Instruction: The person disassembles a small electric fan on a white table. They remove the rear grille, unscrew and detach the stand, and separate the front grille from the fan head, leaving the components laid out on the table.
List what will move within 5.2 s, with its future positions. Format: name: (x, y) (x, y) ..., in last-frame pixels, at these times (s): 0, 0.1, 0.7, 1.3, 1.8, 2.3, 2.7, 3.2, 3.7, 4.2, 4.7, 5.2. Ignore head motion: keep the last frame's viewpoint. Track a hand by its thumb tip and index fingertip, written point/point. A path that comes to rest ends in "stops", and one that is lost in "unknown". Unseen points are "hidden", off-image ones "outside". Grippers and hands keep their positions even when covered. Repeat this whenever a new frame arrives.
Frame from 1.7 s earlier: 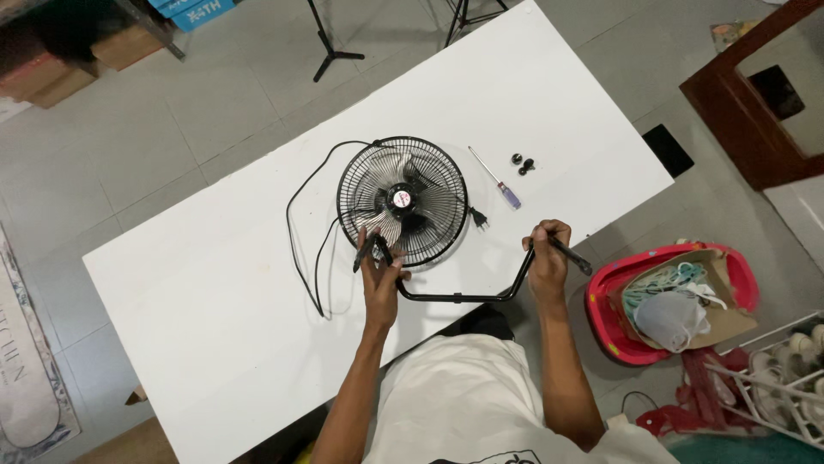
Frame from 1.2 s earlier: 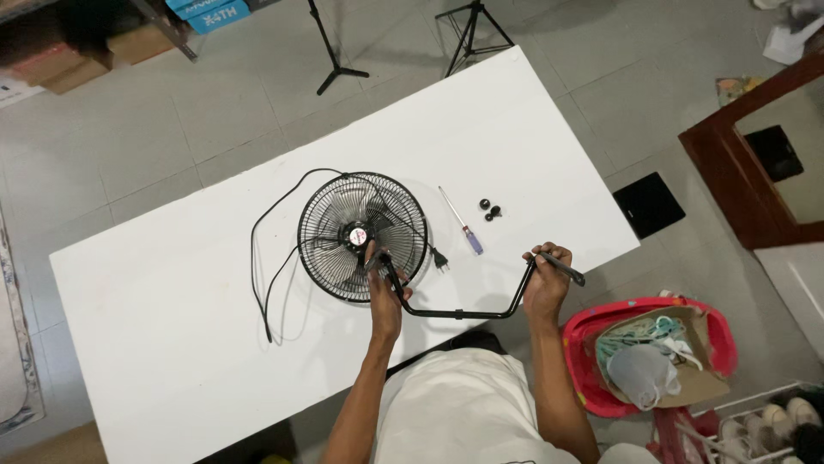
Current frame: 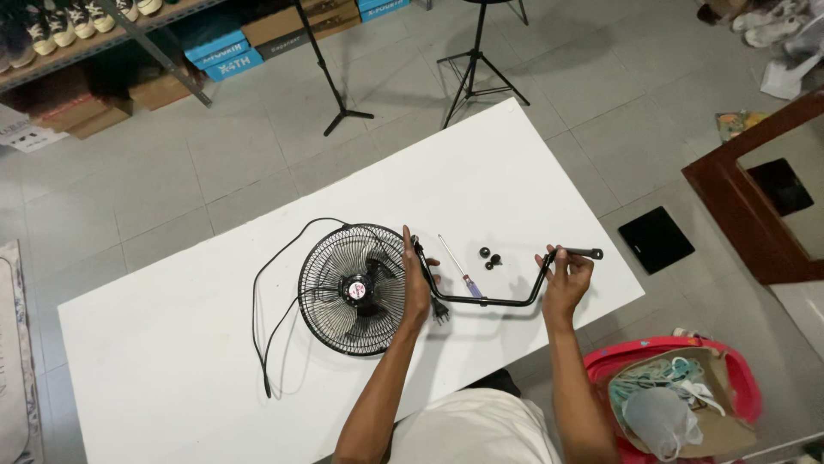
black bent metal fan stand: (484, 302) (484, 293) (501, 241) (498, 234) (488, 231) (490, 229) (486, 228) (465, 230) stops
left hand: (406, 252)/(405, 229) (407, 241)/(406, 220) (430, 200)/(425, 184) (439, 189)/(430, 176) (437, 182)/(426, 173) (458, 187)/(432, 185) (472, 234)/(452, 219) (410, 307)/(402, 288) (341, 372)/(329, 354) (272, 379)/(256, 366) (235, 342)/(247, 326) (209, 313)/(239, 306)
right hand: (562, 253)/(568, 255) (561, 245)/(567, 247) (565, 194)/(569, 184) (573, 191)/(567, 185) (562, 196)/(561, 189) (551, 204)/(565, 189) (546, 210)/(562, 193) (522, 240)/(530, 225) (458, 261)/(458, 242) (422, 267)/(427, 243) (392, 272)/(407, 247) (386, 280)/(408, 253)

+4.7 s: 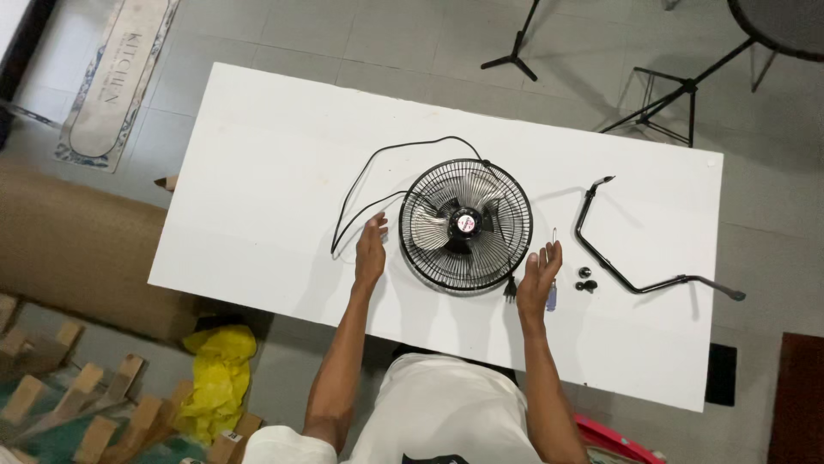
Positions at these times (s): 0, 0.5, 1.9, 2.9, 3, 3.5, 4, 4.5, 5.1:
black caged fan head with cord: (465, 224) (465, 224) (465, 229) (431, 232) (429, 233) (426, 239) (426, 239) (425, 241) (420, 244)
left hand: (372, 221)/(381, 213) (357, 181)/(373, 189) (396, 211)/(407, 216) (358, 249)/(365, 252) (357, 251)/(365, 250) (361, 258)/(374, 253) (362, 260)/(371, 254) (362, 260)/(375, 254) (349, 249)/(362, 255)
right hand: (533, 256)/(556, 243) (519, 257)/(548, 248) (517, 237)/(523, 221) (475, 206)/(475, 191) (473, 206)/(472, 190) (462, 199)/(458, 191) (458, 196)/(455, 190) (470, 193)/(457, 193) (490, 227)/(482, 221)

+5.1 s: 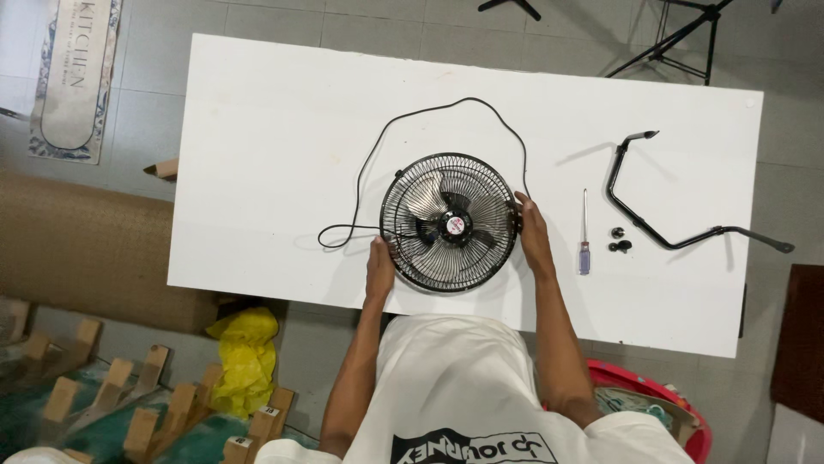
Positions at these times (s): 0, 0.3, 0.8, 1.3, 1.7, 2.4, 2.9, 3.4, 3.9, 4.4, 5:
purple-handled screwdriver: (585, 237) (585, 237) (585, 237) (585, 237) (585, 237) (585, 237) (586, 231) (581, 234) (531, 226) (502, 243) (501, 215)
left hand: (378, 237)/(389, 240) (381, 219)/(379, 225) (376, 207)/(396, 217) (373, 206)/(374, 219) (382, 182)/(375, 170) (555, 289)/(558, 271) (546, 287)/(543, 270) (551, 283)/(548, 263) (533, 241)/(533, 222) (496, 214)/(504, 215) (445, 187)/(480, 178)
right hand: (529, 201)/(514, 194) (514, 216)/(513, 204) (511, 215)/(508, 205) (522, 216)/(510, 213) (565, 241)/(572, 233) (586, 257)/(616, 249) (582, 249)/(597, 245) (582, 246)/(586, 247) (537, 249)/(528, 241) (541, 242)/(507, 242) (608, 216)/(538, 215)

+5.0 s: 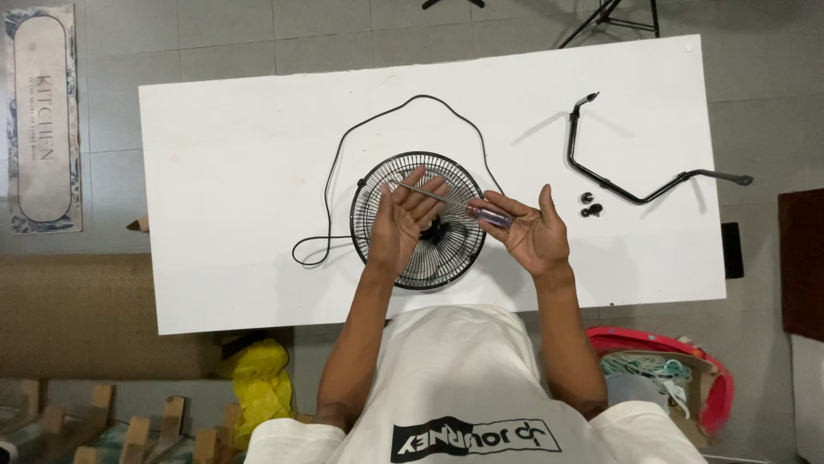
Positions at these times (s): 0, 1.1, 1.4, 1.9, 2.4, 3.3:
black caged fan head with cord: (420, 222) (420, 222) (420, 222) (427, 226) (422, 221) (420, 239)
purple-handled screwdriver: (453, 202) (456, 218) (486, 200) (492, 186) (489, 174) (499, 189)
left hand: (385, 185)/(423, 170) (358, 210)/(409, 178) (339, 195)/(350, 175) (366, 197)/(361, 190) (381, 204)/(367, 191) (392, 244)/(357, 218)
right hand: (550, 184)/(486, 195) (473, 233)/(471, 216) (481, 214)/(490, 205) (490, 198)/(488, 198) (486, 191)/(482, 192) (490, 207)/(483, 207)

